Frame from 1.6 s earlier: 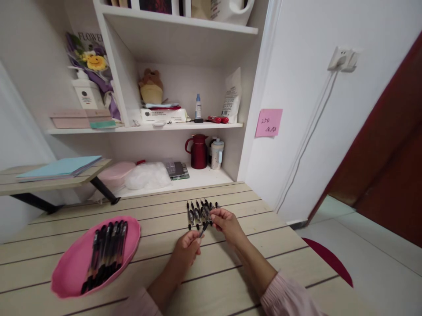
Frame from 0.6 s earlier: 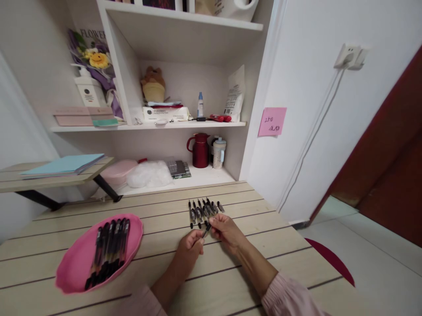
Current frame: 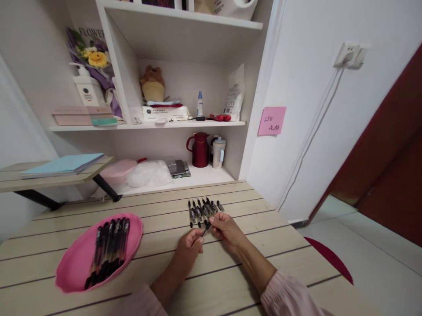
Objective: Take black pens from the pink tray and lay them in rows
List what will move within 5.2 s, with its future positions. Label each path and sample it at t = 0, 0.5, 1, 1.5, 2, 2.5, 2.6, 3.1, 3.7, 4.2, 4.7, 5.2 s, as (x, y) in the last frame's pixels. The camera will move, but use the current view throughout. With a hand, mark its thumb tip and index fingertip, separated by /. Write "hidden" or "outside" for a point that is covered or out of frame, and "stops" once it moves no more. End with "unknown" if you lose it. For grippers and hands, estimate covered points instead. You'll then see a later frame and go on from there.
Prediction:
black gel pen: (206, 231) (206, 231) (206, 229) (203, 227) (205, 225) (207, 225) (207, 225) (204, 227) (180, 211) (88, 254) stops
black gel pen: hidden hidden hidden hidden hidden hidden hidden hidden (211, 214) (211, 214) (212, 210) (213, 204)
clear pen cap with black clip: (220, 205) (220, 205) (220, 205) (220, 203) (220, 206) (219, 206) (215, 209) (209, 217) (186, 202) hidden hidden hidden
left hand: (206, 239)/(205, 238) (206, 239)/(206, 236) (205, 238)/(206, 235) (203, 236)/(204, 233) (205, 236)/(204, 235) (204, 237)/(204, 236) (204, 237)/(204, 236) (203, 238)/(203, 237) (175, 224)/(178, 220) (90, 256)/(90, 261) (134, 225)/(136, 220) (196, 232)/(197, 229)
right hand: (211, 218)/(216, 222) (210, 220)/(210, 220) (211, 220)/(211, 219) (222, 209)/(221, 205) (220, 206)/(219, 204) (216, 208)/(215, 206) (213, 211)/(213, 209) (206, 221)/(208, 219) (219, 209)/(214, 213) (219, 211)/(216, 215) (219, 216)/(221, 221) (218, 213)/(219, 219)

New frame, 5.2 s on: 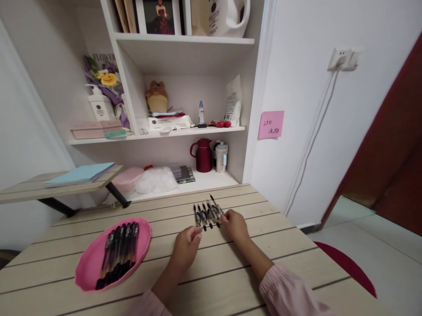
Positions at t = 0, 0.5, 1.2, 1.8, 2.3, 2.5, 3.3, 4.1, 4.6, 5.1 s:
black gel pen: (217, 207) (185, 226) (201, 225) (209, 231) stops
left hand: (201, 234)/(203, 232) (192, 226)/(193, 229) (204, 235)/(206, 240) (209, 241)/(212, 249) stops
right hand: (223, 217)/(224, 222) (215, 223)/(215, 227) (229, 219)/(226, 214) (220, 213)/(221, 214) (216, 216)/(219, 220) (217, 216)/(220, 221) (216, 218)/(218, 222) (216, 219)/(220, 225) (216, 220)/(219, 224) (217, 218)/(216, 220)

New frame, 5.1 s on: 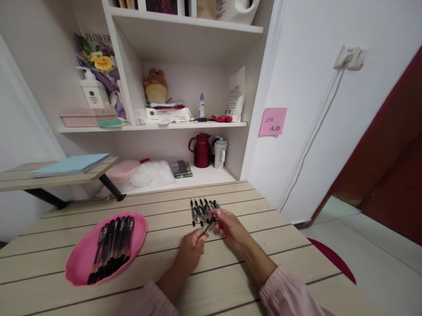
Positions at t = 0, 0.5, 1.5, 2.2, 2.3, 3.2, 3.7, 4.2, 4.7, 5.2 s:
black gel pen: (207, 228) (207, 229) (200, 223) (203, 221) (204, 223) (205, 225) (209, 225) (210, 224) (208, 226) (207, 228)
clear pen cap with black clip: (217, 205) (217, 205) (218, 205) (228, 204) (230, 206) (230, 211) (226, 205) (225, 206) (216, 215) (215, 218)
left hand: (207, 237)/(210, 243) (207, 237)/(210, 243) (201, 232)/(204, 235) (202, 233)/(205, 236) (203, 234)/(206, 238) (206, 234)/(208, 240) (207, 236)/(209, 241) stops
right hand: (216, 214)/(214, 216) (215, 216)/(218, 219) (222, 201)/(222, 205) (230, 207)/(229, 208) (234, 209)/(233, 209) (237, 215)/(232, 215) (225, 206)/(225, 203) (224, 205)/(224, 203) (213, 217)/(214, 214) (210, 220)/(212, 220)

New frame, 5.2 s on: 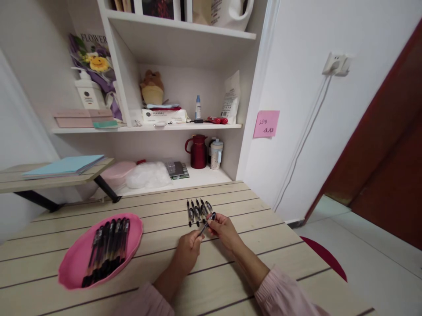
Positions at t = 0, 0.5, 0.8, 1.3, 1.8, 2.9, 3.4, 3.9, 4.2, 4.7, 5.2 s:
black gel pen: (203, 228) (205, 225) (204, 226) (206, 225) (116, 216) (87, 253) (87, 253) (87, 253) (87, 253) hidden hidden
black gel pen: hidden (206, 211) (206, 211) (206, 211) (206, 211) (205, 212) (197, 207) (186, 221) (190, 223) (204, 230) (206, 230)
clear pen cap with black clip: (211, 218) (211, 217) (210, 220) (212, 216) (122, 204) hidden hidden hidden hidden hidden hidden
left hand: (203, 237)/(206, 244) (202, 236)/(205, 241) (202, 237)/(205, 242) (201, 237)/(206, 240) (115, 228)/(118, 226) (153, 230)/(156, 227) (191, 225)/(190, 220) (191, 227)/(192, 233) (195, 229)/(196, 236) (204, 241)/(208, 247) (205, 241)/(208, 248)
right hand: (206, 220)/(208, 220) (214, 216)/(211, 211) (213, 217)/(211, 215) (218, 211)/(214, 214) (219, 211)/(215, 215) (212, 221)/(213, 223) (205, 222)/(205, 227) (216, 210)/(215, 212) (215, 215)/(213, 214) (218, 211)/(215, 210) (215, 213)/(213, 212)

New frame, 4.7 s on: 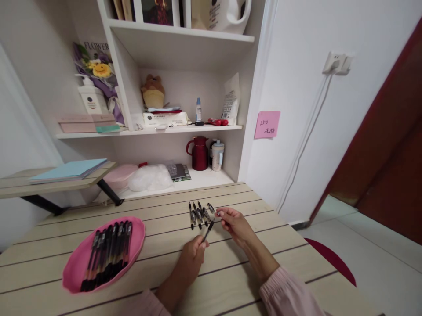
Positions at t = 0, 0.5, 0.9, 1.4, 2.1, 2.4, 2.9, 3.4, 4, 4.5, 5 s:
black gel pen: (206, 233) (208, 233) (208, 233) (208, 234) (207, 233) (207, 234) (207, 234) (208, 234) (208, 233) (208, 234) (194, 224)
left hand: (206, 243)/(210, 250) (207, 244)/(211, 251) (207, 244)/(211, 251) (207, 245)/(211, 253) (206, 244)/(210, 252) (206, 244)/(210, 251) (206, 244)/(209, 251) (206, 245)/(209, 251) (206, 244)/(209, 251) (208, 245)/(210, 252) (194, 232)/(199, 236)
right hand: (220, 213)/(218, 213) (217, 216)/(215, 215) (215, 218)/(214, 218) (214, 220)/(216, 222) (214, 222)/(214, 221) (214, 223)/(213, 221) (214, 222)/(212, 219) (215, 222)/(212, 218) (214, 222)/(214, 220) (214, 222)/(219, 225) (213, 208)/(214, 207)

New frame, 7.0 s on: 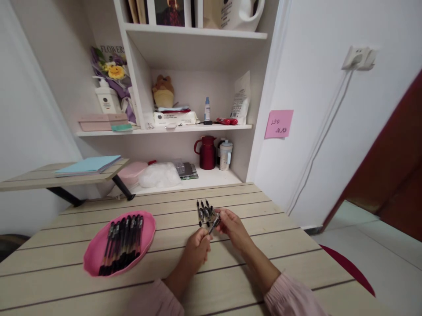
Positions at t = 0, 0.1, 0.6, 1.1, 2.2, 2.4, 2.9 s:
black gel pen: (212, 227) (211, 223) (110, 240) (108, 245) stops
black gel pen: (210, 210) (210, 210) (210, 210) (210, 210) (208, 207) (186, 227) (193, 221)
clear pen cap with black clip: (217, 221) (217, 215) (111, 229) hidden hidden hidden hidden
left hand: (211, 236)/(212, 242) (207, 234)/(208, 239) (114, 239)/(118, 243) (173, 228)/(176, 225) (202, 235)/(203, 232) (191, 226)/(194, 228) (195, 227)/(197, 233)
right hand: (221, 213)/(216, 214) (225, 210)/(218, 213) (223, 212)/(219, 216) (223, 216)/(223, 220) (214, 221)/(214, 224) (199, 242)/(200, 249) (220, 220)/(218, 212)

